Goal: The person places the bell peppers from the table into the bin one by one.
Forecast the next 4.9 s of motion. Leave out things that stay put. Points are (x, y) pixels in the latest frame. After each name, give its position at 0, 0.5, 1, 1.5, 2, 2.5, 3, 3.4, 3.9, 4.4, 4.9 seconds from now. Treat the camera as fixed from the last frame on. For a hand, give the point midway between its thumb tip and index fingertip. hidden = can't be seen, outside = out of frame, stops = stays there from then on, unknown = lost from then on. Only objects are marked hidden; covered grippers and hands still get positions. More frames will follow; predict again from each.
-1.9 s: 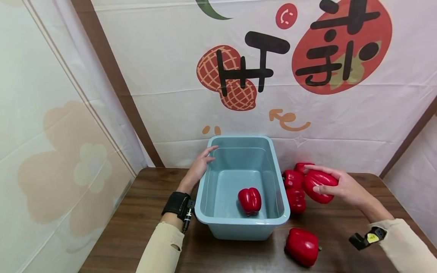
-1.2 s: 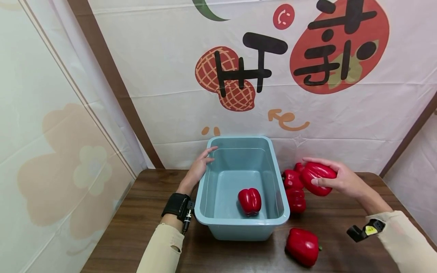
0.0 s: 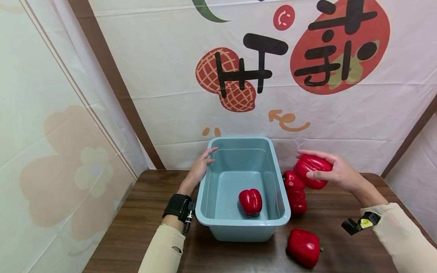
red bell pepper: (313, 171) (310, 168) (304, 166) (296, 165) (289, 166) (281, 169) (272, 172) (267, 175) (261, 179) (258, 184) (257, 187)
right hand: (294, 165) (290, 160) (285, 158) (277, 156) (271, 158) (262, 162) (253, 166) (248, 169) (243, 174) (240, 179) (238, 182)

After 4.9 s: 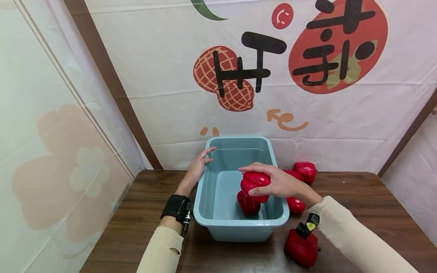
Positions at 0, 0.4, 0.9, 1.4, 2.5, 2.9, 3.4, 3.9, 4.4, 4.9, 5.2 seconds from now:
red bell pepper: (255, 187) (254, 189) (254, 190) (253, 192) (248, 211) stops
right hand: (237, 182) (235, 182) (233, 185) (233, 187) (234, 187) (238, 180) (257, 167) (282, 174) (289, 191) (284, 213) (284, 224)

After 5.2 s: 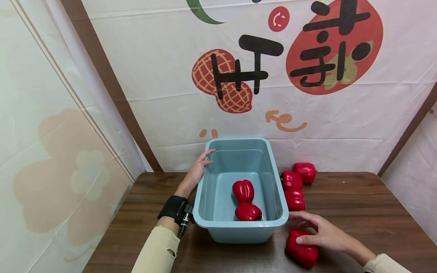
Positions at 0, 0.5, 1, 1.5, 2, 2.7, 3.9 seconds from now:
large red bell pepper: (302, 248) (302, 247) (302, 247) (303, 247) (304, 244) (304, 239) (301, 234)
right hand: (283, 224) (282, 233) (283, 236) (283, 237) (285, 234) (285, 228) (284, 224)

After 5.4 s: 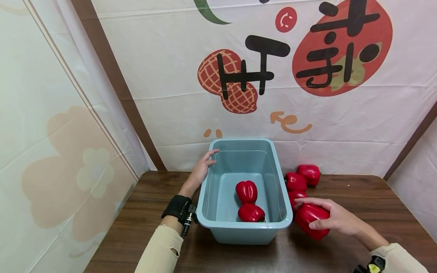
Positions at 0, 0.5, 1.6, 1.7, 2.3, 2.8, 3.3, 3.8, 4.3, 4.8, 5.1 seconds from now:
large red bell pepper: (313, 221) (314, 216) (320, 205) (320, 205) (320, 203) (320, 201) (321, 199) (322, 195) (321, 193) (320, 190) (320, 188)
right hand: (294, 210) (295, 206) (300, 197) (300, 196) (300, 194) (302, 192) (302, 191) (303, 187) (302, 186) (301, 183) (300, 181)

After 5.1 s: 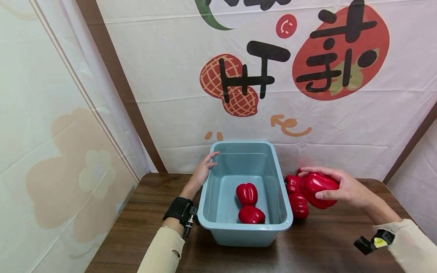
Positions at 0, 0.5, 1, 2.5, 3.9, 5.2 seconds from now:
large red bell pepper: (320, 190) (314, 186) (306, 182) (287, 180) (266, 185) (263, 187)
right hand: (300, 183) (295, 179) (288, 176) (267, 175) (248, 180) (245, 181)

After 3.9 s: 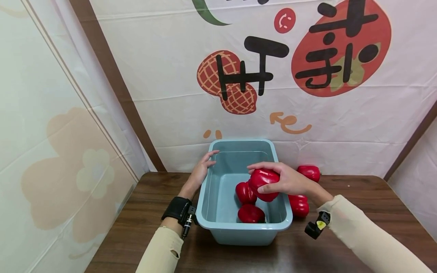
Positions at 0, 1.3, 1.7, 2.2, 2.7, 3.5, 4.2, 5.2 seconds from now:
large red bell pepper: (265, 184) (262, 186) (261, 187) (260, 188) (260, 189) (262, 207) stops
right hand: (246, 180) (244, 180) (242, 182) (242, 184) (241, 186) (240, 186) (243, 181) (279, 164)

